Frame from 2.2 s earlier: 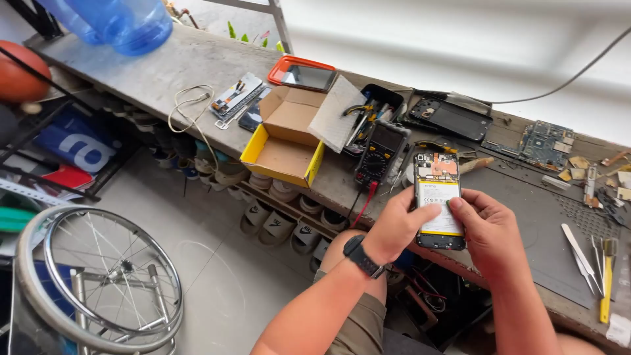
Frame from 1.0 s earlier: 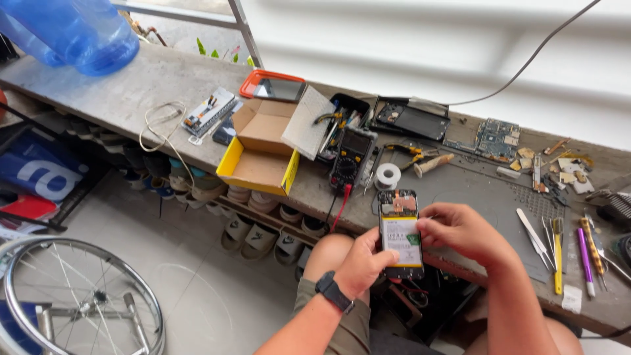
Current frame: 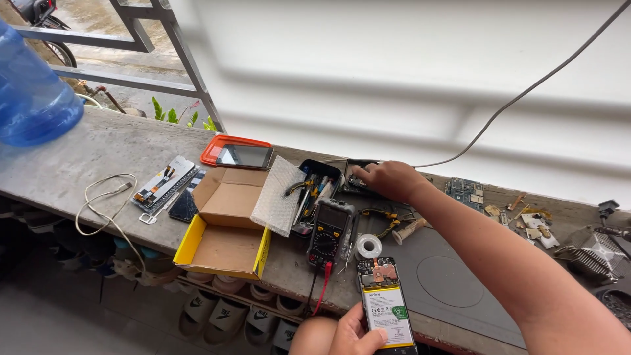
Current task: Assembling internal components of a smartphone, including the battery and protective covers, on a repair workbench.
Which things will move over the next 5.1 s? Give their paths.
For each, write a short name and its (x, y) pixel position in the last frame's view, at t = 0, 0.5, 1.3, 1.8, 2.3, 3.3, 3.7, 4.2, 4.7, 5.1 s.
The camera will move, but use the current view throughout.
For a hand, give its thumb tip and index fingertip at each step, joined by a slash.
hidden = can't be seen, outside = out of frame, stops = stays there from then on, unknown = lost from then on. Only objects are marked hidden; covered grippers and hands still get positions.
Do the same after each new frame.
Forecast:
opened smartphone with exposed battery: (386, 308) (388, 307) (390, 310) (399, 319) (441, 303) (464, 324) stops
blue phone back cover with black inside: (357, 181) (358, 181) (385, 186) (413, 216) (494, 282) (486, 251) (491, 279) (497, 285) (497, 295) (498, 309)
small black motherboard cover plate: hidden hidden (364, 175) (386, 196) (465, 243) (457, 213) (477, 252) (479, 252) (475, 254) hidden
fingerprint sensor with flex cable: hidden hidden hidden hidden (447, 250) (444, 222) (462, 257) (465, 258) (458, 259) hidden
left hand: (384, 332)/(390, 305) (387, 331)/(390, 304) (388, 330)/(391, 307) (392, 332)/(398, 312) (425, 309)/(415, 283) (439, 237)/(442, 224) (454, 272)/(459, 259) (455, 272)/(460, 262) (461, 269)/(466, 235) (449, 271)/(454, 242)
right hand: (379, 177)/(355, 168) (377, 180)/(362, 176) (389, 214)/(397, 193) (416, 242)/(427, 214) (469, 311)/(515, 288) (459, 283)/(499, 243) (487, 270)/(483, 257) (486, 265)/(482, 262) (473, 267)/(467, 263) (479, 273)/(465, 270)

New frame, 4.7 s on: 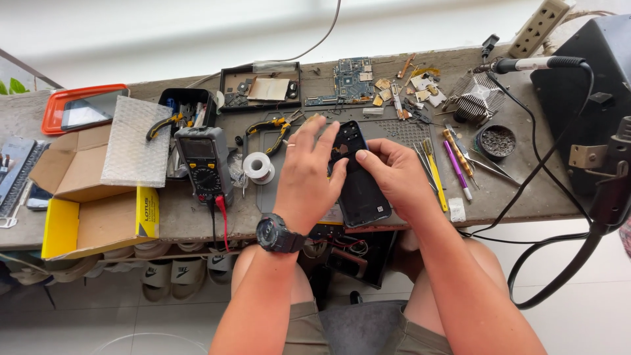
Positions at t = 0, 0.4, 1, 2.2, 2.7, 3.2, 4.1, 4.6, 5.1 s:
blue phone back cover with black inside: (359, 176) (365, 184) (368, 182) (347, 173) (332, 159) (338, 150) (328, 160) (331, 167) (332, 168)
small black motherboard cover plate: (347, 139) hidden hidden hidden hidden hidden (316, 126) (319, 133) (319, 134)
fingerprint sensor with flex cable: (340, 150) hidden hidden hidden hidden hidden (311, 136) (315, 141) (317, 142)
left hand: (343, 159)/(337, 121) (343, 163)/(340, 133) (346, 160)/(346, 131) (350, 143)/(364, 132) (325, 133)/(335, 119) (328, 132)/(329, 111) (302, 158)/(290, 133) (305, 161)/(295, 137) (308, 163)/(298, 137)
right hand: (357, 152)/(354, 150) (360, 157)/(350, 158) (368, 154)/(356, 156) (402, 152)/(404, 120) (353, 170)/(346, 149) (346, 185)/(340, 151) (354, 175)/(346, 151) stops

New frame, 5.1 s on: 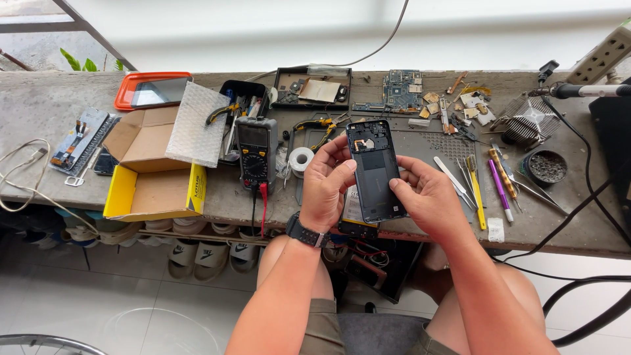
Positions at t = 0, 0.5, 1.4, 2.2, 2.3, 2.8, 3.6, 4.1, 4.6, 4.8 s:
right hand: (393, 181)/(389, 159) (395, 182)/(390, 159) (389, 186)/(384, 160) (388, 188)/(382, 163) (387, 187)/(381, 163) (385, 189)/(376, 165) stops

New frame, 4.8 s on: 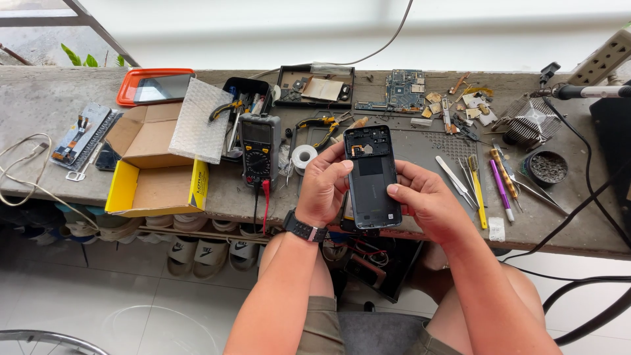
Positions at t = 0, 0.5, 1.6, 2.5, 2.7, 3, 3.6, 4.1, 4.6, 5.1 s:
blue phone back cover with black inside: (373, 177) (373, 175) (389, 186) (392, 189) (392, 189) (390, 188) (387, 186) (387, 188) (386, 188) (371, 176)
small black motherboard cover plate: (367, 144) (368, 142) (384, 154) (385, 157) (385, 157) (383, 157) (379, 156) (373, 158) (368, 160) (352, 148)
fingerprint sensor with flex cable: (362, 150) (361, 150) (377, 161) (379, 164) (379, 164) (377, 163) (375, 163) (377, 184) (391, 225) (385, 208)
left hand: (351, 163)/(354, 141) (350, 165)/(335, 125) (367, 174)/(361, 136) (369, 178)/(368, 138) (371, 177)/(369, 137) (367, 176)/(367, 135) (364, 178)/(364, 137) (362, 178)/(363, 138) (361, 177)/(358, 139) (348, 165)/(338, 131)
right hand: (385, 186)/(375, 164) (386, 187)/(376, 162) (400, 165)/(393, 152) (404, 170)/(396, 156) (404, 170)/(396, 156) (400, 169)/(394, 154) (394, 164)/(393, 151) (394, 167)/(397, 156) (392, 171)/(392, 155) (375, 218)/(366, 196)

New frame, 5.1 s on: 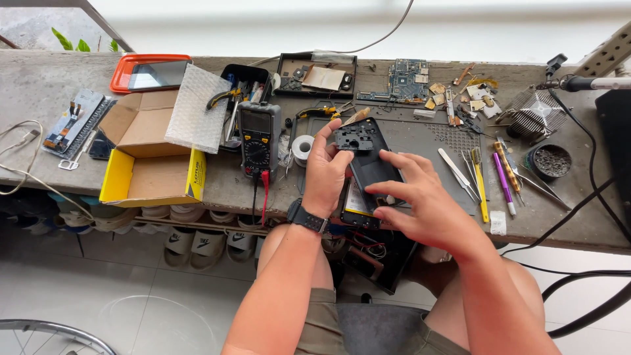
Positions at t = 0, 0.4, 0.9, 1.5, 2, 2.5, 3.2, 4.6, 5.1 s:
blue phone back cover with black inside: (373, 168) (372, 169) (372, 168) (370, 170) (372, 177) (367, 176) (365, 173) (357, 166) (370, 192)
small black motherboard cover plate: (354, 139) (359, 137) (360, 135) (338, 137) (355, 128) (357, 129) (346, 125) (336, 121) (363, 137)
fingerprint sensor with flex cable: (386, 200) hidden hidden hidden (380, 215) (373, 217) (373, 211) (406, 163) (421, 166)
left hand: (349, 156)/(340, 121) (351, 154)/(343, 119) (351, 147)/(348, 122) (343, 139)/(346, 129) (344, 135)/(349, 133) (346, 140)/(344, 133) (336, 140)/(333, 132) (322, 138)/(323, 133) (350, 148)/(354, 142)
right hand: (377, 210)/(367, 188) (376, 197)/(377, 193) (379, 208)/(366, 196) (375, 214)/(371, 209) (385, 184)/(381, 179) (382, 211)/(374, 213) (386, 196)/(377, 195) (418, 162)/(419, 147) (429, 145)/(427, 137)

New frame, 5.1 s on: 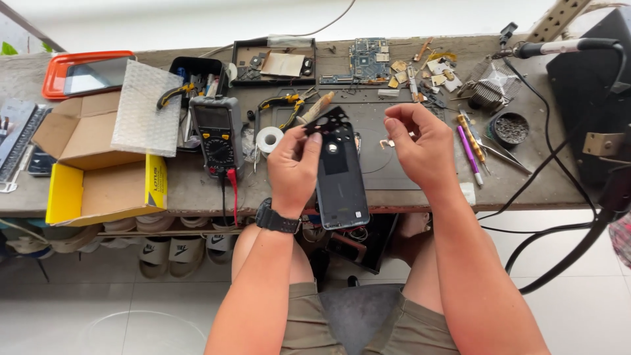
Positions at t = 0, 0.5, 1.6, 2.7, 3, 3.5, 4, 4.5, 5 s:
blue phone back cover with black inside: (340, 176) (334, 171) (298, 60) (285, 71) stops
small black motherboard cover plate: (325, 120) (371, 117) (382, 150) (381, 158) stops
left hand: (313, 133)/(317, 126) (318, 140)/(317, 122) (268, 50)/(237, 42) outside outside outside outside outside outside
right hand: (393, 122)/(390, 114) (388, 116)/(388, 113) (397, 143)/(390, 135) (277, 297)/(272, 293) outside outside/(331, 354) outside outside outside

